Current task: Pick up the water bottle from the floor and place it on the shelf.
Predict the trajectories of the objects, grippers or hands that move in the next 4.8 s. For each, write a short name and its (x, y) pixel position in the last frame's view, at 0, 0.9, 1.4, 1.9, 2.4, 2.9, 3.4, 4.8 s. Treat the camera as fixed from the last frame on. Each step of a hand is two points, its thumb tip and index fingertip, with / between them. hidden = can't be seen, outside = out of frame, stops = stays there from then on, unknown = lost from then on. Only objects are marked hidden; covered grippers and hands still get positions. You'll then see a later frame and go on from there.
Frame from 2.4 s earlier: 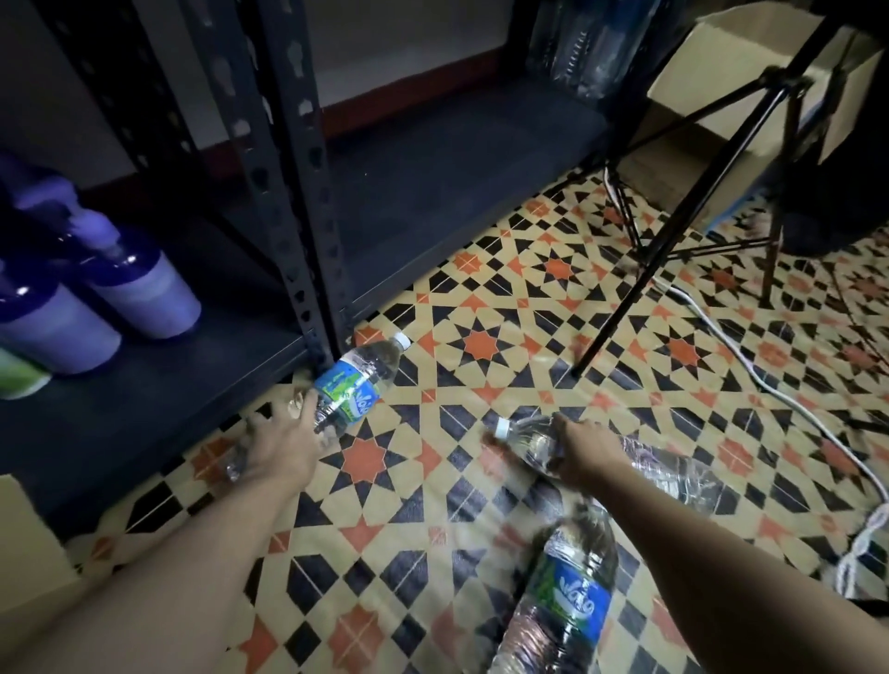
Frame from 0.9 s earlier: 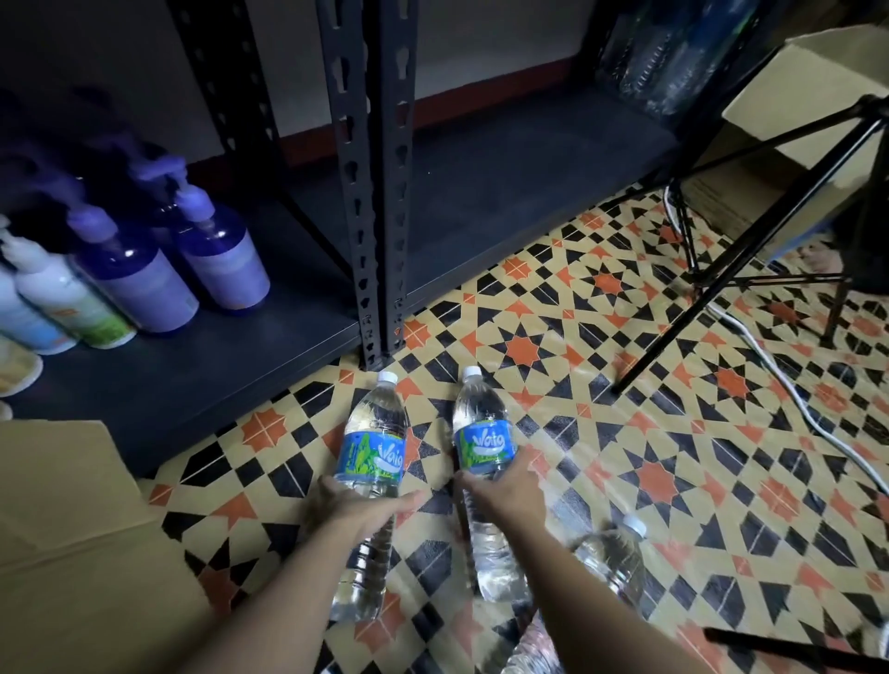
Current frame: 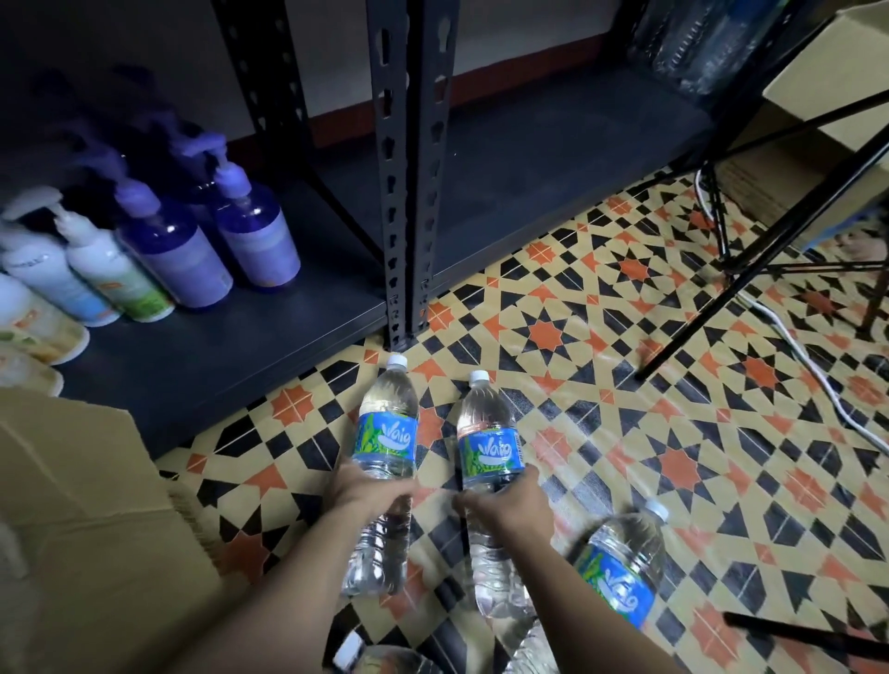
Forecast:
clear water bottle with blue-green label: (382, 472) (86, 264) hidden hidden hidden hidden hidden hidden
clear water bottle with blue-green label: (493, 489) (651, 390) hidden hidden hidden hidden hidden hidden
left hand: (425, 489)/(369, 473) (346, 347)/(203, 243) unknown
right hand: (449, 496)/(506, 482) (429, 349)/(560, 270) unknown

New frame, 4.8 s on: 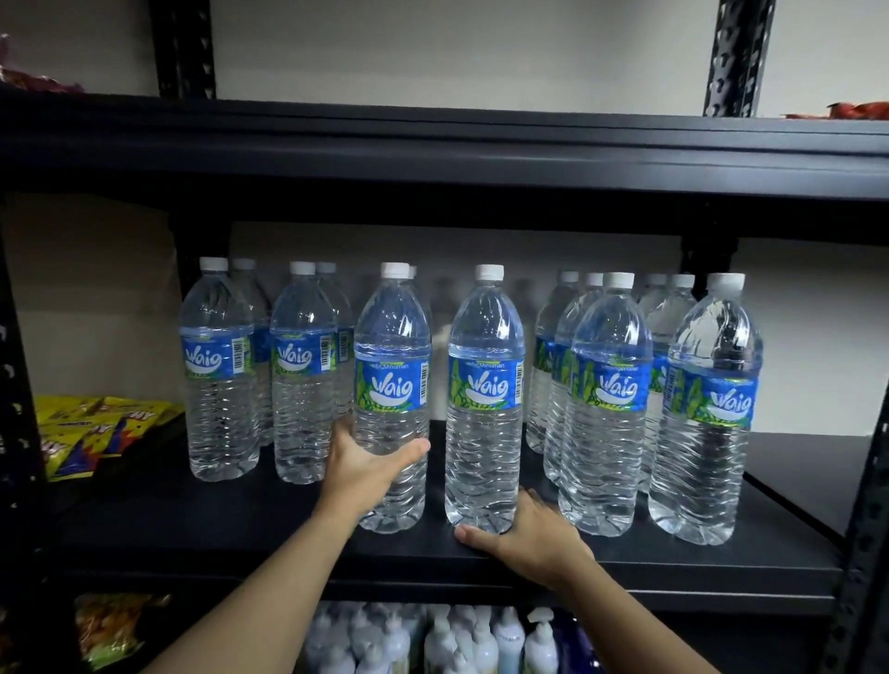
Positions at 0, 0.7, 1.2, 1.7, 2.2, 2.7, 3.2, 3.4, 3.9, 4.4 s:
clear water bottle with blue-green label: (392, 403) (391, 403) (392, 402) (390, 402) (389, 402) (389, 400) (397, 375) stops
left hand: (428, 439)/(354, 407) (439, 505)/(361, 442) (431, 507)/(374, 450) (429, 501)/(371, 453) (427, 502)/(373, 451) (419, 531)/(336, 480) outside/(565, 644) outside outside outside
right hand: (456, 529)/(496, 492) (457, 529)/(501, 494) (455, 529)/(507, 507) (451, 530)/(490, 494) (453, 532)/(498, 493) (472, 553)/(521, 517) outside outside outside unknown

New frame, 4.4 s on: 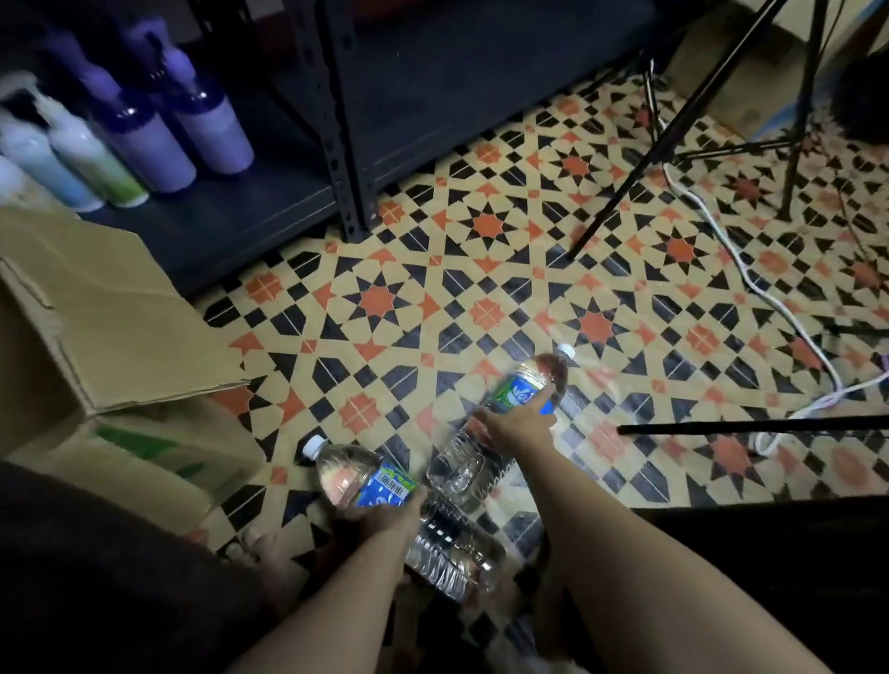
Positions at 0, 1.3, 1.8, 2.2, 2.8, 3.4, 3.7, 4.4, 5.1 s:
clear water bottle with blue-green label: (497, 431) (480, 453) (480, 455) (462, 422) hidden hidden hidden hidden hidden
clear water bottle with blue-green label: (406, 517) (383, 442) (373, 455) (341, 428) hidden hidden hidden hidden hidden
left hand: (426, 478)/(341, 524) (427, 439)/(359, 436) (411, 450)/(360, 441) (398, 415)/(341, 404) outside unknown
right hand: (471, 406)/(549, 386) (442, 456)/(495, 448) (445, 455)/(493, 448) (432, 422)/(482, 406) outside unknown

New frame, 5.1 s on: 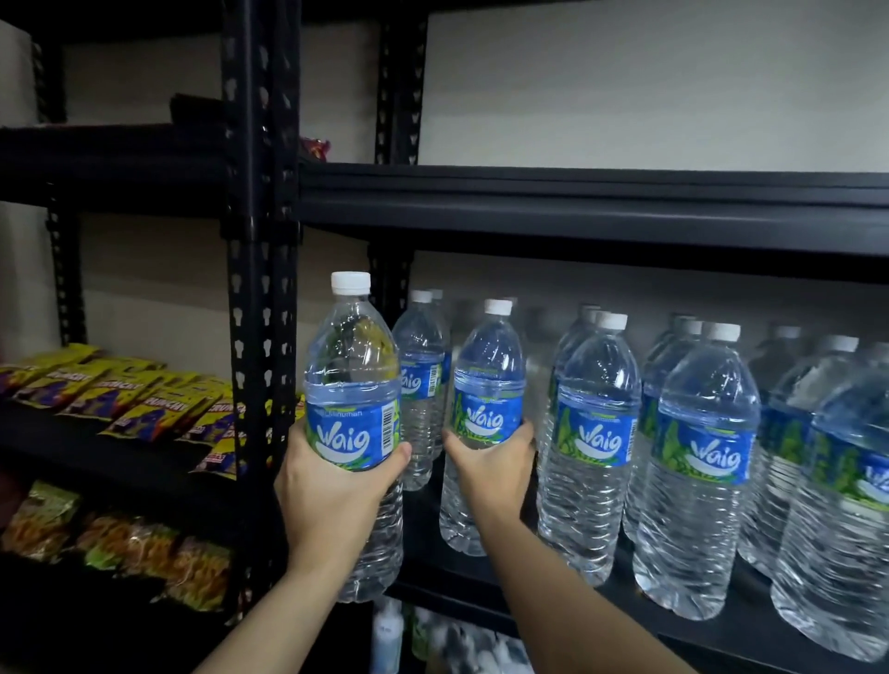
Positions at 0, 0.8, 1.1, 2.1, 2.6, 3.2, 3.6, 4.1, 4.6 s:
clear water bottle with blue-green label: (485, 431) (476, 429) stops
clear water bottle with blue-green label: (353, 445) (374, 445) (375, 441) (395, 414) stops
left hand: (412, 447)/(343, 425) (426, 454)/(361, 428) (425, 451)/(365, 425) (423, 486)/(383, 451) (420, 506)/(377, 460) (415, 521)/(385, 467) (413, 522)/(386, 472) (416, 516)/(382, 468) (416, 518)/(379, 465)
right hand: (438, 427)/(502, 421) (431, 452)/(501, 431) (430, 497)/(492, 451) (437, 541)/(482, 503) (437, 538)/(481, 503) (436, 532)/(478, 489) (437, 529)/(477, 487) (440, 533)/(479, 491) (436, 534)/(483, 479)

